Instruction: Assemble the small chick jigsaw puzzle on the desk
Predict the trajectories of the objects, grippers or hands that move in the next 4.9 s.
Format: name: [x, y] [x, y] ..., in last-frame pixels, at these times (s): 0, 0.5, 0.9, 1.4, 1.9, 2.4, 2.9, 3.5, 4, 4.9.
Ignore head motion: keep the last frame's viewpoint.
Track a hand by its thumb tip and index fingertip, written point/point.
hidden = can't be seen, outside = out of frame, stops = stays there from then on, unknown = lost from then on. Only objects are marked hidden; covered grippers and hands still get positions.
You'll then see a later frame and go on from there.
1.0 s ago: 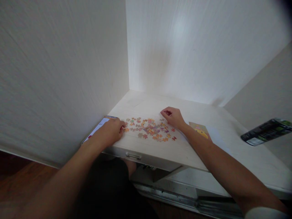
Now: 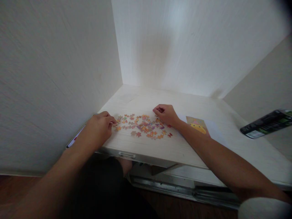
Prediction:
left hand: [110, 123]/[115, 125] [116, 130]/[119, 129] [116, 127]/[120, 125] [113, 130]/[115, 130] [114, 127]/[117, 128] [120, 121]/[121, 124] [117, 120]/[120, 120] [118, 127]/[122, 126] [132, 127]/[134, 129] [128, 138]/[129, 140]
right hand: [154, 110]/[154, 112] [154, 109]/[154, 111] [155, 109]/[155, 111] [155, 108]/[155, 111] [153, 110]/[153, 113] [147, 121]/[143, 122] [149, 120]/[144, 120] [150, 120]/[147, 117] [143, 129]/[144, 129] [142, 127]/[142, 127]

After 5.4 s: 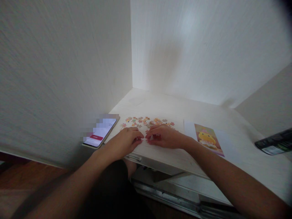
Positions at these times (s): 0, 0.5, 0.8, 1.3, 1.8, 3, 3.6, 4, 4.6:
pink and grey puzzle piece: hidden hidden hidden hidden hidden [148, 128] [149, 138] stops
left hand: [142, 141]/[145, 142] [143, 141]/[144, 141] [144, 140]/[146, 142] [136, 135]/[142, 135] [131, 129]/[137, 127] [152, 131]/[147, 128] [146, 141]/[149, 144] stops
right hand: [151, 142]/[146, 141] [148, 141]/[146, 140] [149, 141]/[147, 139] [147, 141]/[147, 138] [150, 131]/[149, 130] [148, 130]/[149, 129] [152, 138]/[152, 139] [152, 139]/[152, 139] [153, 140]/[152, 142]

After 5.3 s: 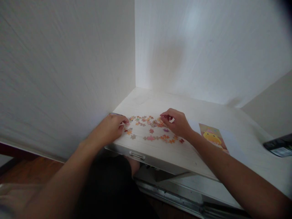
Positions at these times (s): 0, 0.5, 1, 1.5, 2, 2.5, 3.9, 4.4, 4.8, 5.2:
left hand: [122, 125]/[128, 124] [127, 128]/[131, 128] [128, 131]/[133, 129] [130, 130]/[134, 127] [140, 129]/[141, 127] [146, 133]/[147, 127] [151, 140]/[154, 139] [150, 140]/[156, 134] [153, 144]/[158, 138] [154, 145]/[158, 138]
right hand: [163, 118]/[161, 118] [166, 115]/[164, 115] [165, 116]/[164, 116] [165, 116]/[164, 116] [168, 113]/[166, 114] [165, 123]/[163, 123] [161, 129]/[158, 129] [171, 123]/[170, 122] [177, 126]/[174, 123] [182, 134]/[175, 124]

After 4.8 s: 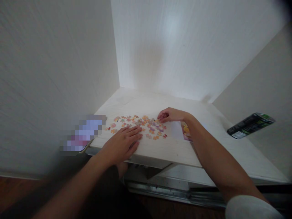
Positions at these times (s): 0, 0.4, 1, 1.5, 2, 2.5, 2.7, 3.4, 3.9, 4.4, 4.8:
left hand: [138, 143]/[143, 137] [139, 144]/[143, 137] [141, 145]/[142, 130] [142, 145]/[141, 130] [142, 144]/[140, 128] [112, 125]/[116, 120] [96, 123]/[105, 119] [112, 128]/[117, 127] [118, 126]/[120, 122] [105, 121]/[108, 120] [114, 126]/[119, 124]
right hand: [161, 123]/[159, 121] [165, 130]/[159, 122] [152, 118]/[149, 117] [149, 120]/[146, 119] [140, 130]/[136, 129] [144, 130]/[138, 128] [142, 131]/[139, 130] [142, 131]/[143, 132] stops

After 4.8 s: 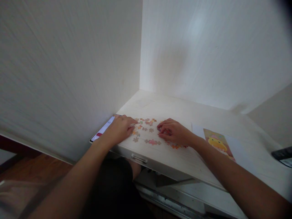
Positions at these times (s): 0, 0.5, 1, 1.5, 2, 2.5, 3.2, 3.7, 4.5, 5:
left hand: [134, 127]/[138, 125] [132, 122]/[134, 123] [131, 123]/[131, 124] [132, 123]/[133, 123] [131, 131]/[132, 132] [141, 137]/[140, 137] [139, 137]/[143, 137] [138, 136]/[143, 137] [141, 138]/[142, 139] [140, 137]/[141, 139]
right hand: [160, 135]/[162, 137] [160, 136]/[162, 136] [162, 131]/[158, 132] [165, 129]/[159, 129] [172, 119]/[167, 118] [176, 124]/[178, 125] [181, 129]/[175, 125] [180, 130]/[175, 126] [177, 130]/[177, 128] [175, 127]/[177, 127]

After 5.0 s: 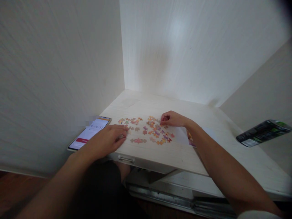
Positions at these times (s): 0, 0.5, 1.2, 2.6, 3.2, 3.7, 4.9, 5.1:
left hand: [125, 138]/[127, 140] [130, 133]/[130, 134] [123, 127]/[123, 129] [132, 131]/[133, 125] stops
right hand: [160, 124]/[162, 124] [157, 115]/[157, 115] [158, 115]/[157, 115] [158, 118]/[153, 115] [159, 120]/[154, 118] [157, 121]/[156, 120] [159, 122]/[159, 122] [160, 123]/[160, 122]

